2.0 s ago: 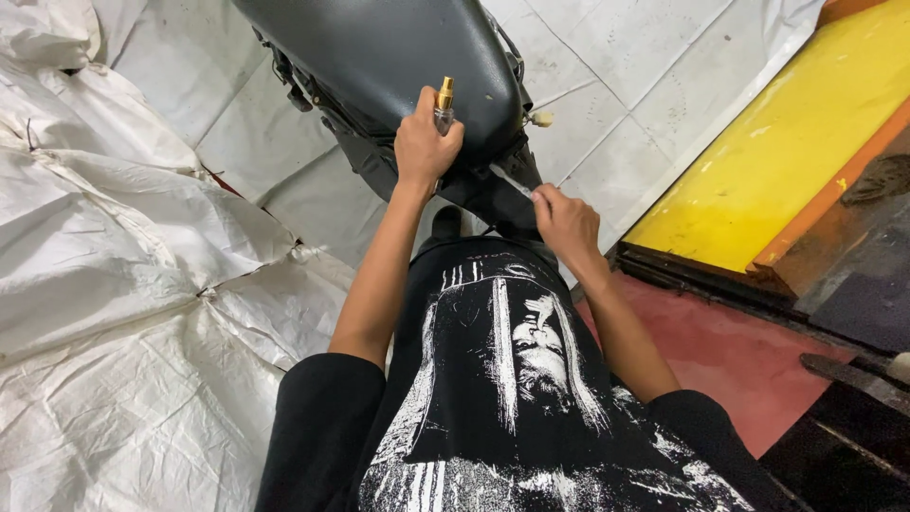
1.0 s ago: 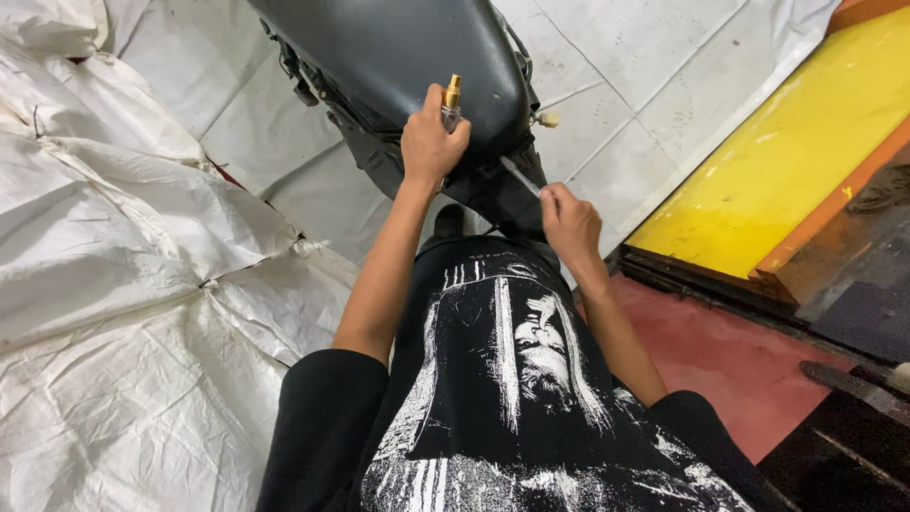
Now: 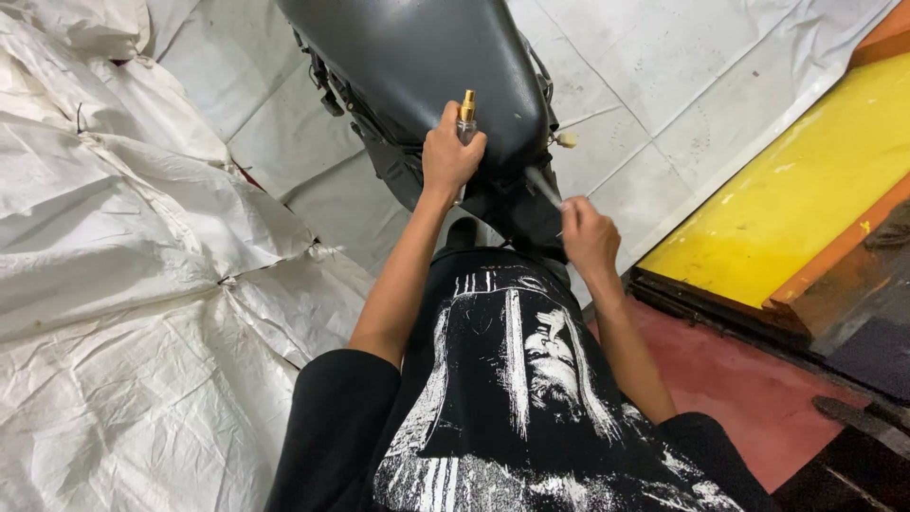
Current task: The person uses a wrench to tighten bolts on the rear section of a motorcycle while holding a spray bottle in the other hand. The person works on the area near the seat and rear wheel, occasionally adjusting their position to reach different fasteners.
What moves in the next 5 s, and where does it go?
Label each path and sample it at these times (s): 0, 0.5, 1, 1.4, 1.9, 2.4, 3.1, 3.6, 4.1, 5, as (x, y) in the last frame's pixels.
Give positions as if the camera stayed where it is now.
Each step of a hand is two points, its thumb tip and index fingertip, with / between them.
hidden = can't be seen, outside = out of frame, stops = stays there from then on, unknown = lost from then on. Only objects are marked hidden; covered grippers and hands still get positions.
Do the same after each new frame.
slim silvery toothbrush-like tool: (550, 195) (542, 198) (536, 204) (549, 198) (546, 198) (537, 205) (552, 192) (548, 197) (535, 205) (541, 198)

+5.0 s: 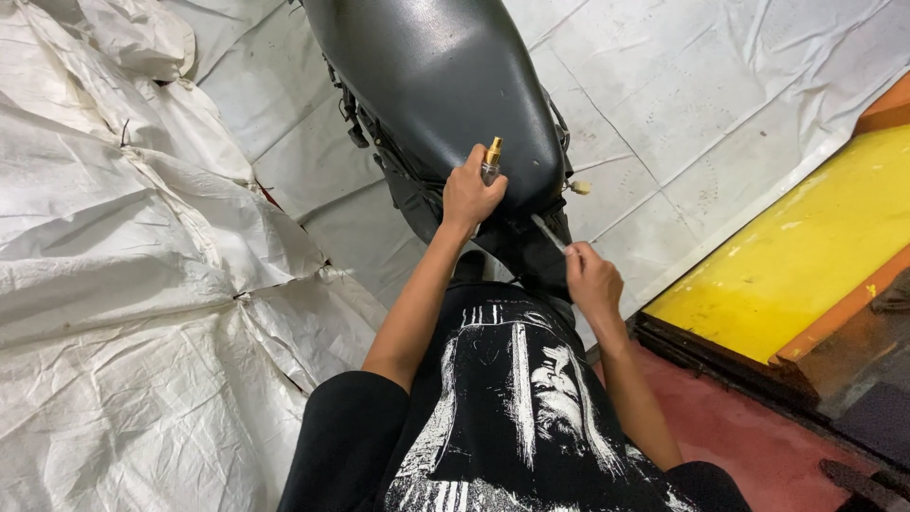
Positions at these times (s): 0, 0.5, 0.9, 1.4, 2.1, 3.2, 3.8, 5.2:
clear spray bottle with gold nozzle: (489, 171) (489, 170) (488, 169) (490, 171) (490, 170) (490, 170) (492, 170) (550, 320)
slim silvery toothbrush-like tool: (555, 239) (558, 240) (548, 241) (556, 241) (554, 241) (565, 236) (564, 235) (600, 204)
left hand: (502, 180)/(491, 167) (502, 179)/(492, 165) (501, 179)/(490, 165) (500, 180)/(492, 166) (503, 179)/(491, 167) (501, 180)/(491, 167) (503, 180)/(492, 168) (547, 292)/(536, 296)
right hand: (570, 252)/(568, 255) (572, 252)/(569, 254) (564, 256)/(562, 258) (569, 252)/(567, 256) (570, 253)/(569, 255) (573, 246)/(572, 247) (578, 250)/(573, 252) (619, 208)/(613, 213)

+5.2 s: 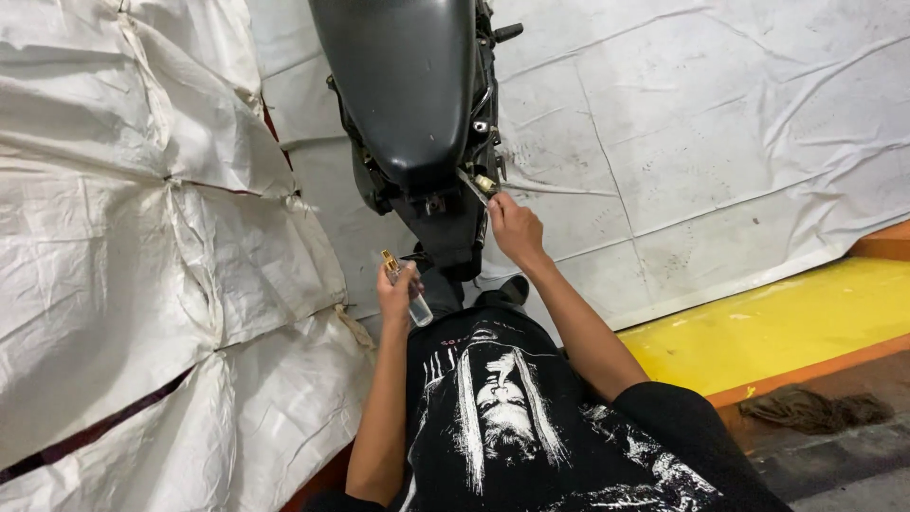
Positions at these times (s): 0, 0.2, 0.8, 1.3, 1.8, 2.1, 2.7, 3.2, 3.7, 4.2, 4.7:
clear spray bottle with gold nozzle: (407, 289) (409, 276) (407, 261) (415, 261) (443, 259) (458, 258) (451, 253) (411, 188) (403, 124) stops
slim silvery toothbrush-like tool: (479, 195) (472, 201) (467, 206) (465, 207) (477, 196) (479, 192) (481, 194) (494, 181) (492, 180) (478, 196) (477, 201)
left hand: (412, 261)/(405, 263) (389, 242)/(405, 250) (419, 232)/(416, 240) (405, 215)/(428, 241) (428, 219)/(447, 243) (439, 221)/(461, 242) (466, 228)/(452, 234) (426, 163)/(408, 169) (440, 125)/(429, 122) (436, 123)/(425, 124) (437, 124)/(419, 126)
right hand: (492, 203)/(493, 209) (485, 209)/(485, 215) (476, 215)/(477, 220) (481, 216)/(484, 219) (493, 199)/(496, 203) (493, 193)/(498, 195) (495, 192)/(500, 195) (505, 183)/(507, 185) (506, 180)/(508, 187) (499, 194)/(504, 198) (497, 203)/(497, 202)

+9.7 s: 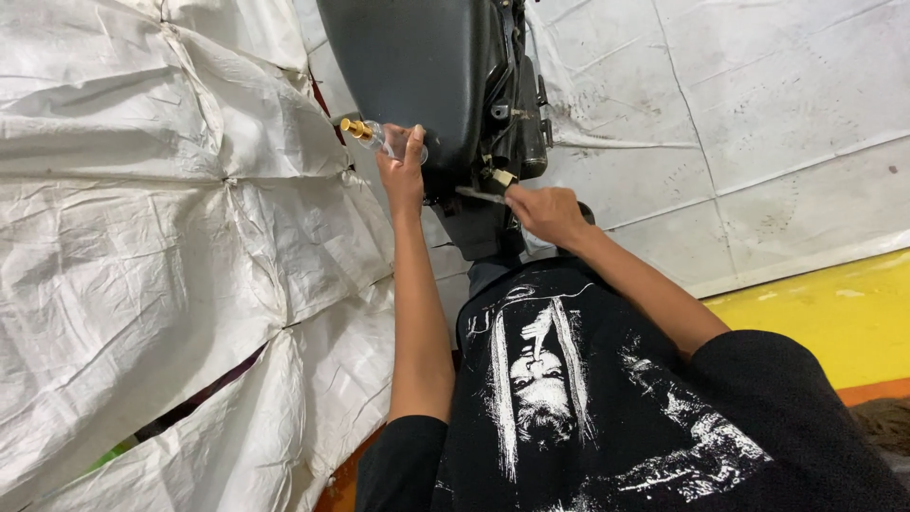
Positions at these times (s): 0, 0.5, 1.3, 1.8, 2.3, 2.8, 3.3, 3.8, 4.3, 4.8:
clear spray bottle with gold nozzle: (385, 139) (383, 140) (381, 139) (383, 140) (382, 137) (384, 137) (380, 150) (416, 220) (510, 201) (550, 200)
slim silvery toothbrush-like tool: (491, 198) (492, 196) (497, 187) (499, 187) (493, 194) (504, 185) (493, 210) (560, 203) (599, 123) (637, 116)
left hand: (423, 128)/(411, 132) (422, 126)/(401, 128) (419, 127)/(405, 130) (423, 126)/(410, 131) (424, 127)/(408, 130) (423, 129)/(412, 137) (415, 149)/(406, 148) (448, 218)/(418, 201) (524, 174)/(520, 185) (503, 181)/(552, 183)
right hand: (510, 201)/(516, 200) (512, 202)/(518, 201) (511, 192)/(519, 191) (516, 192)/(522, 198) (512, 198)/(521, 202) (520, 189)/(524, 193) (509, 221)/(514, 218) (571, 219)/(573, 220) (613, 121)/(614, 125) (656, 112)/(661, 119)

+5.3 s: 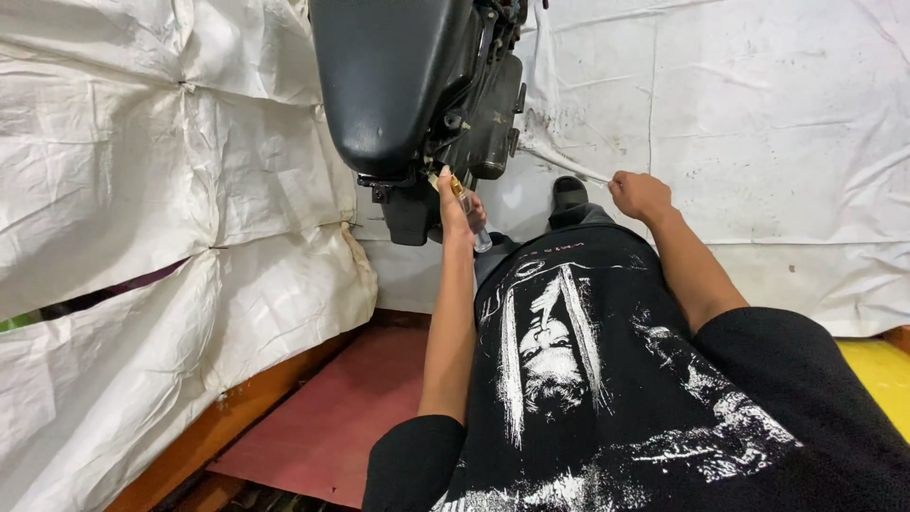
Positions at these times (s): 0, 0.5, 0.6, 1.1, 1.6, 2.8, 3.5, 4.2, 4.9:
clear spray bottle with gold nozzle: (471, 215) (462, 221) (462, 223) (464, 229) (428, 210) (356, 120) (355, 104) stops
slim silvery toothbrush-like tool: (599, 178) (605, 175) (603, 177) (603, 174) (550, 130) (471, 145) (487, 121) (475, 126) (473, 126)
left hand: (443, 169)/(478, 198) (428, 179)/(464, 201) (434, 183)/(465, 204) (421, 193)/(461, 205) (398, 167)/(431, 192) (390, 105)/(375, 105) (373, 91)/(363, 109) (377, 101)/(366, 120) (375, 99)/(365, 117)
right hand: (613, 183)/(616, 188) (619, 184)/(620, 189) (618, 184)/(618, 190) (618, 172)/(619, 181) (563, 131)/(566, 140) (491, 149)/(491, 147) (500, 131)/(502, 133) (488, 128)/(488, 130) (491, 133)/(483, 126)

